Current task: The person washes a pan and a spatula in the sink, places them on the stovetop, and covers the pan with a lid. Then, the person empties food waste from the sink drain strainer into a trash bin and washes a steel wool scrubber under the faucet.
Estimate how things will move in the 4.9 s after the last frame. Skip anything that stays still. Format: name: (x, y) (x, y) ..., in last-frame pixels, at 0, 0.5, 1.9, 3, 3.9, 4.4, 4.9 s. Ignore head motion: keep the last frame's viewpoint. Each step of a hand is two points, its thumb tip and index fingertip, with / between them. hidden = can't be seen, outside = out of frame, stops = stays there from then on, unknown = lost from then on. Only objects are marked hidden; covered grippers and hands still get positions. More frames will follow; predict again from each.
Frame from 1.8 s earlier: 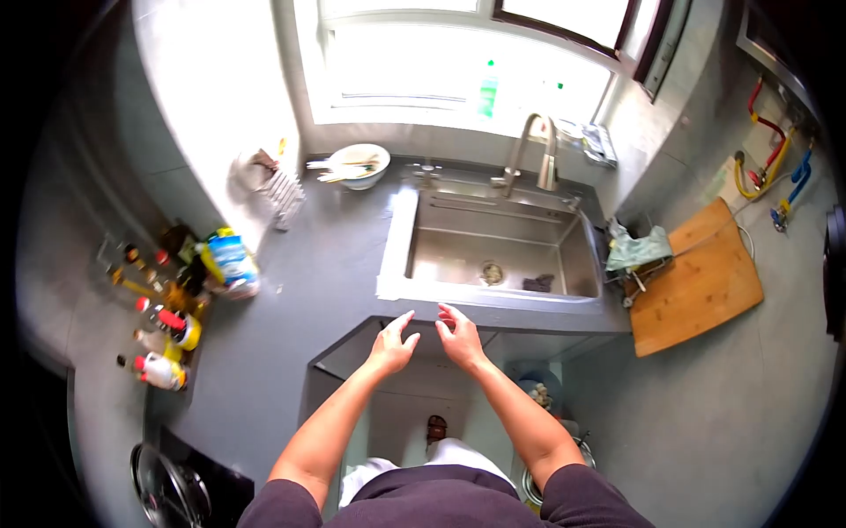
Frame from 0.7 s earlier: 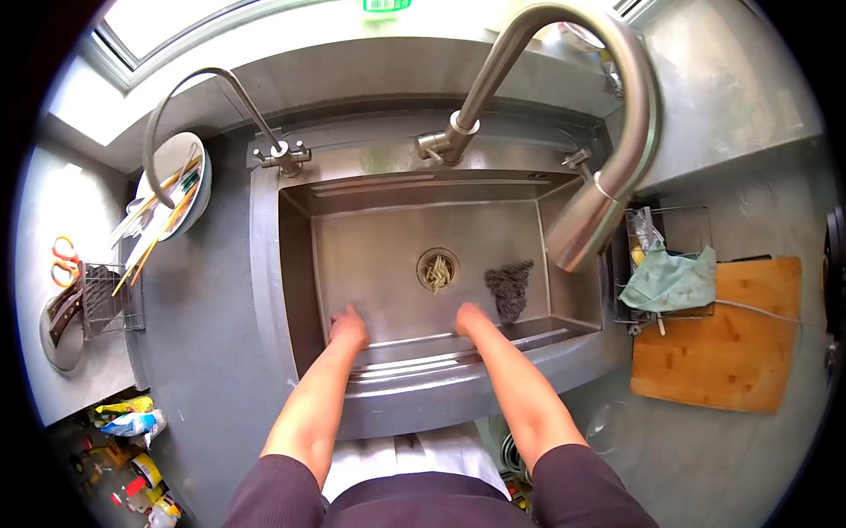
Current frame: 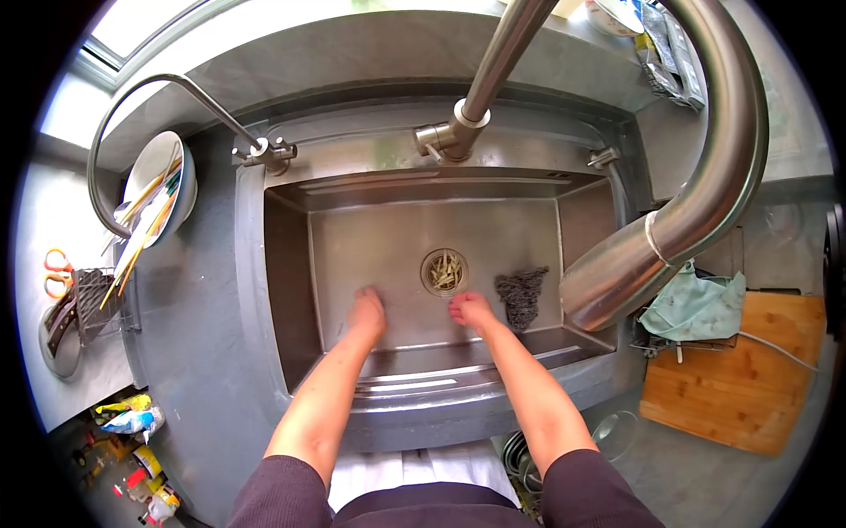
steel wool scrubber: (521, 296) (521, 296) (488, 257) (512, 258) (561, 287) (536, 296) (536, 296)
left hand: (377, 307)/(373, 298) (413, 304)/(415, 296) (439, 298)/(452, 278) (424, 302)/(438, 279) (457, 318)/(467, 295) (421, 319)/(424, 299) (420, 306)/(431, 279)
right hand: (451, 298)/(448, 299) (418, 322)/(422, 319) (478, 293)/(482, 258) (492, 284)/(487, 264) (528, 306)/(519, 294) (465, 291)/(461, 282) (463, 278)/(457, 270)

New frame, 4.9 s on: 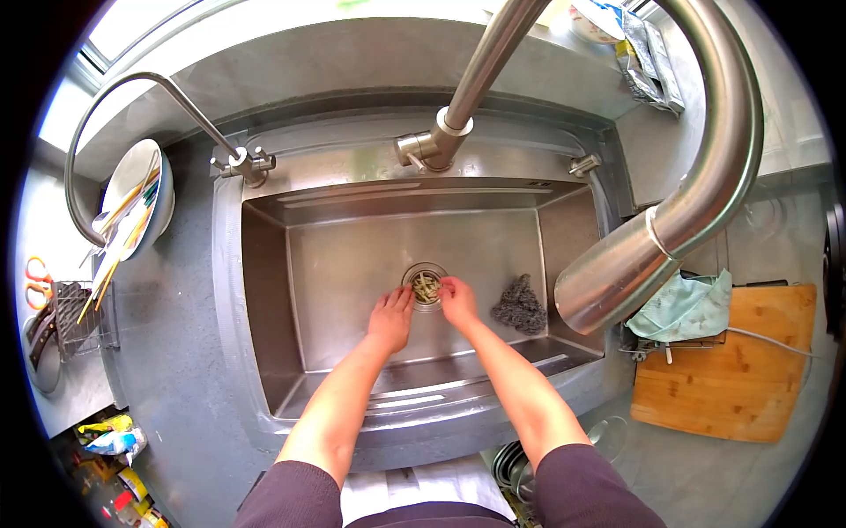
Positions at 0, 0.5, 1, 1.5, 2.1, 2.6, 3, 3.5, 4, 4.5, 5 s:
round metal drain strainer: (426, 285) (426, 285) (424, 287) (424, 287) (428, 298) (471, 337) (581, 425) (573, 434) (531, 402) (516, 398) (491, 391)
left hand: (402, 321)/(412, 294) (395, 333)/(402, 306) (398, 336)/(401, 309) (403, 333)/(404, 304) (405, 338)/(407, 305) (426, 372)/(432, 339) (530, 448)/(551, 425) (520, 448)/(529, 431) (493, 410)/(498, 397) (489, 389)/(485, 388) (486, 390)/(487, 387)
right hand: (445, 292)/(439, 284) (439, 307)/(434, 301) (435, 301)/(429, 295) (432, 303)/(426, 295) (441, 315)/(438, 311) (480, 356)/(480, 353) (576, 442)/(576, 440) (569, 446)/(568, 442) (527, 413)/(526, 409) (511, 408)/(511, 405) (497, 393)/(494, 391)

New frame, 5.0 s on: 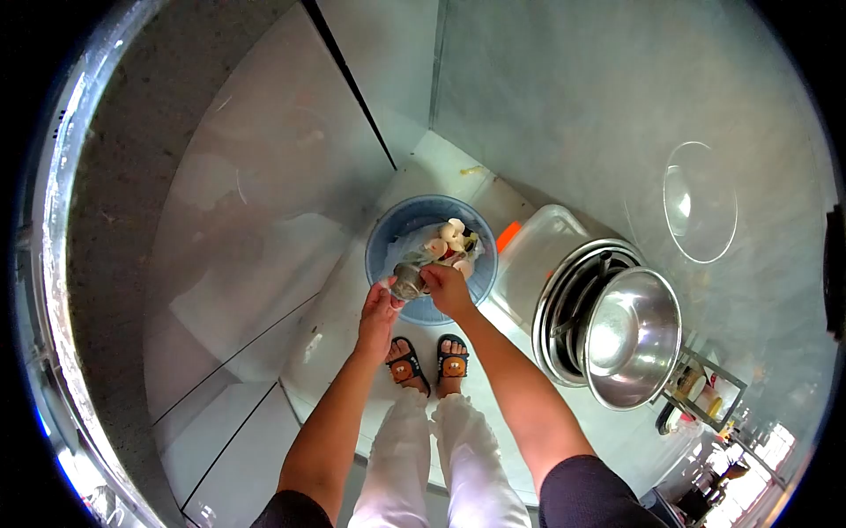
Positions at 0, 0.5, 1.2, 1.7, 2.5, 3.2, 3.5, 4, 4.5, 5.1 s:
round metal drain strainer: (408, 281) (406, 278) (412, 277) (430, 292) (478, 354) (509, 346) (502, 341) (537, 328) (546, 337) (484, 408)
left hand: (387, 292)/(392, 283) (383, 295)/(380, 293) (376, 291)/(375, 296) (387, 317)/(379, 303) (441, 398)/(435, 386) (477, 401)/(467, 388) (461, 381)/(453, 371) (419, 346)/(413, 343) (423, 347)/(416, 339) (415, 450)/(406, 415)
right hand: (426, 274)/(421, 276) (421, 273)/(414, 281) (425, 277)/(419, 280) (453, 291)/(443, 294) (533, 355)/(510, 365) (559, 349)/(530, 361) (556, 353)/(528, 366) (586, 341)/(559, 353) (594, 350)/(567, 364) (527, 452)/(521, 439)

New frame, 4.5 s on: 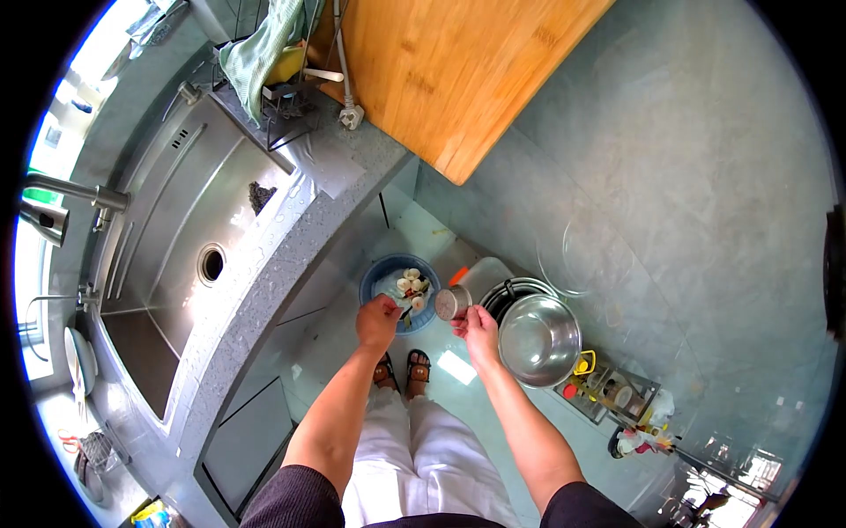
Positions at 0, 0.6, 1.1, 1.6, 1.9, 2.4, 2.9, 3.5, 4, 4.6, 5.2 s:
round metal drain strainer: (452, 304) (420, 315) (343, 342) (163, 307) (201, 274) (214, 266) stops
wire rack draped with a green cloth: (271, 66) (271, 66) (271, 66) (271, 66) (271, 66) (271, 66) (271, 66) (271, 66) (271, 66) (249, 57) (245, 62)
left hand: (399, 309)/(396, 305) (394, 325)/(391, 319) (317, 365)/(318, 340) (162, 342)/(164, 326) (158, 323)/(162, 314) (167, 309)/(171, 300) (151, 307)/(153, 304) (138, 331)/(136, 314) (173, 231)/(174, 197) (245, 134)/(235, 120) (240, 144)/(231, 118)
right hand: (471, 307)/(460, 313) (433, 325)/(432, 323) (357, 384)/(346, 376) (158, 331)/(157, 325) (197, 287)/(196, 282) (219, 293)/(219, 282) (168, 306)/(171, 297) (163, 301)/(158, 284) (288, 69)/(334, 51) (251, 66)/(267, 41) (261, 72)/(287, 30)

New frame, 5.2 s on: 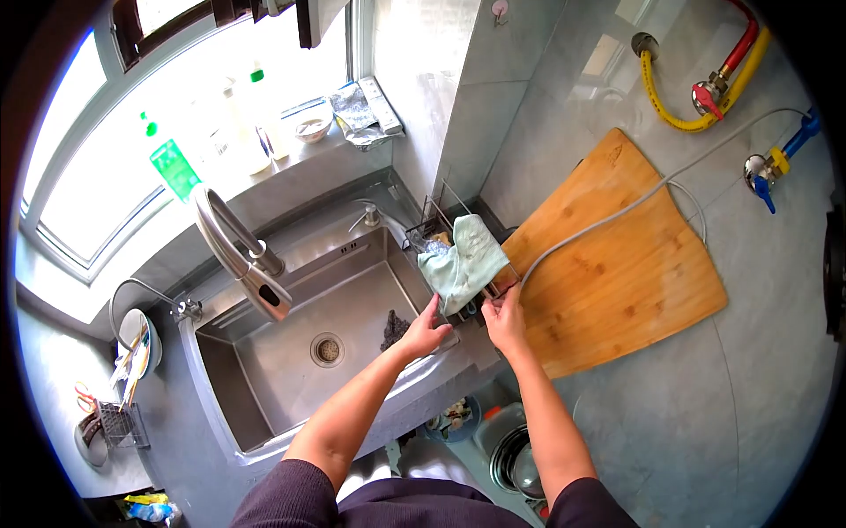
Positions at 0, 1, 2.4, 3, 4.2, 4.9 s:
steel wool scrubber: (395, 330) (397, 335) (240, 336) (262, 334) (320, 340) (333, 351)
left hand: (449, 327)/(435, 294) (382, 355)/(373, 340) (236, 338)/(243, 337) (244, 337)/(253, 334) (311, 328)/(314, 325) (325, 337)/(336, 335)
right hand: (489, 302)/(509, 280) (412, 357)/(406, 341) (233, 324)/(225, 301) (248, 303)/(237, 277) (314, 345)/(319, 323) (322, 356)/(319, 336)

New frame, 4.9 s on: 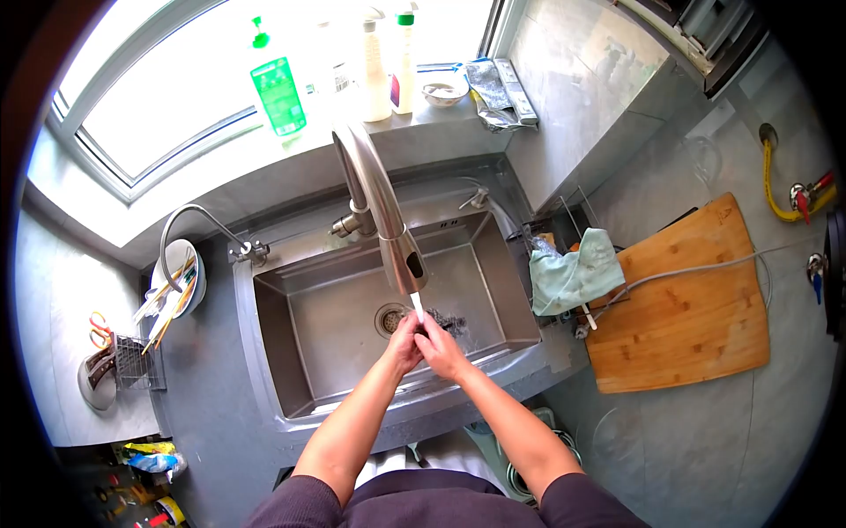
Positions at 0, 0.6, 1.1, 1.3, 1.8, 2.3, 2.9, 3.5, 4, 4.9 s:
steel wool scrubber: (423, 329) (416, 324) (419, 319) (417, 339) (319, 317) (300, 304) (430, 324) (553, 234) (556, 238) (547, 247)
left hand: (417, 313)/(425, 311) (416, 303)/(430, 306) (410, 296)/(432, 300) (419, 306)/(428, 309) (306, 302)/(311, 303) (289, 290)/(295, 289) (416, 325)/(414, 315) (496, 295)/(488, 279) (485, 303)/(478, 289) (345, 349)/(331, 347)
right hand: (419, 334)/(419, 312) (414, 322)/(420, 309) (416, 323)/(420, 300) (418, 314)/(422, 310) (336, 260)/(327, 263) (343, 242)/(338, 235) (440, 327)/(439, 314) (543, 262)/(570, 231) (541, 271)/(558, 242) (378, 351)/(386, 343)

